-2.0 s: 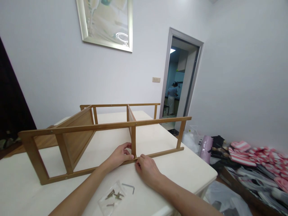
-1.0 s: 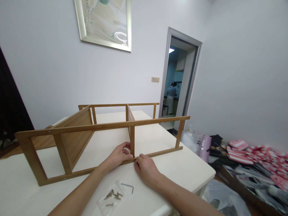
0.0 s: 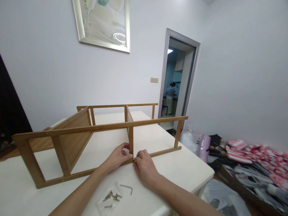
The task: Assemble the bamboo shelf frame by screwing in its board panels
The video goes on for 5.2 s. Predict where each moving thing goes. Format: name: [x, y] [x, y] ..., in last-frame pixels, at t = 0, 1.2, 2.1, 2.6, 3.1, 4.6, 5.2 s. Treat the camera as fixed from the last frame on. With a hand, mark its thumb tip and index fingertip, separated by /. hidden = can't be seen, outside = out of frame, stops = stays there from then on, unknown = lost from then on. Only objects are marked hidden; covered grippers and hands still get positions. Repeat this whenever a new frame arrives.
left hand: [132, 156]/[132, 149] [133, 155]/[131, 150] [133, 155]/[131, 150] [129, 157]/[128, 150] [127, 157]/[126, 150] [128, 154]/[129, 148] [128, 154]/[129, 148]
right hand: [137, 161]/[136, 165] [136, 162]/[135, 165] [136, 162]/[136, 163] [133, 165]/[131, 163] [131, 164]/[129, 160] [132, 160]/[132, 162] [131, 161]/[132, 161]

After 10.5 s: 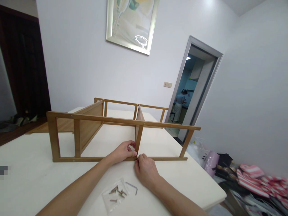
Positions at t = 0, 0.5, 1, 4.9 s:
L-shaped metal hex key: [133, 186] [133, 186] [133, 186] [149, 157]
right hand: [138, 160]/[138, 162] [139, 159]/[138, 163] [139, 160]/[138, 162] [155, 161]/[149, 163]

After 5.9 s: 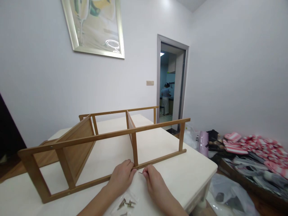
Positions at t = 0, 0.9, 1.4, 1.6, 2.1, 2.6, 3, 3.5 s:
right hand: [146, 172]/[145, 177] [146, 172]/[144, 177] [146, 174]/[143, 178] [146, 174]/[142, 178] [145, 175]/[142, 179] [144, 177]/[140, 181] [144, 179]/[137, 180] [144, 179]/[138, 179]

